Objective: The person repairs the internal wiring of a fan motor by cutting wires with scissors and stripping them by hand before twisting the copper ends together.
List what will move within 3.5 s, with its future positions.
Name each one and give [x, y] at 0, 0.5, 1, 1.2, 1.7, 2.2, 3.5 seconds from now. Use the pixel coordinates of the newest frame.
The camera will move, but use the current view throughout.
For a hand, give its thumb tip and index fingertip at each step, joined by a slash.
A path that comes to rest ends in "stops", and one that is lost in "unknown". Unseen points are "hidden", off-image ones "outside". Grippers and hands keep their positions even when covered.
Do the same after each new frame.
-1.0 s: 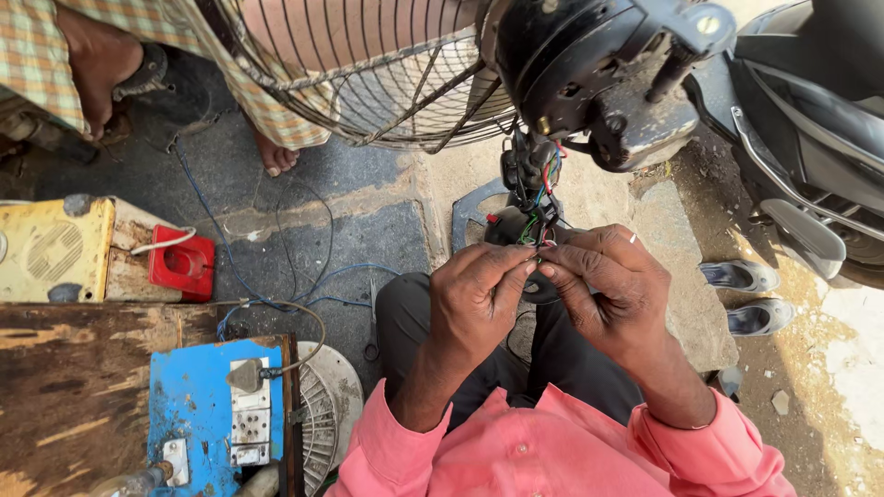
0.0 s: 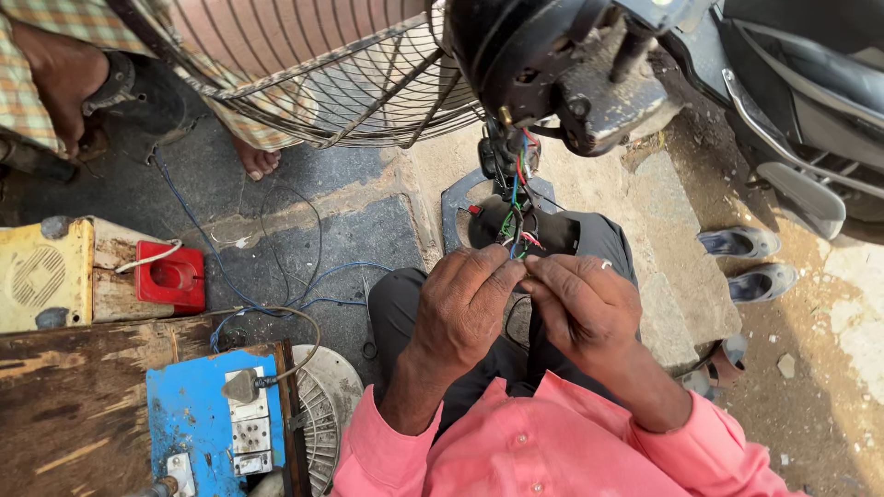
orange-capped capacitor with coloured wires: [517, 251] [509, 256] [498, 273] [492, 266] [485, 263] stops
left hand: [509, 280]/[515, 263] [504, 279]/[513, 262] [499, 266]/[506, 255] [509, 262]/[507, 239] [428, 281]/[405, 260] [438, 287]/[414, 262] [429, 291]/[412, 272]
right hand: [528, 284]/[537, 266] [542, 277]/[547, 275] [550, 275]/[540, 301] [579, 271]/[580, 282] [599, 277]/[606, 269] [599, 267]/[602, 260] [690, 268]/[697, 262]

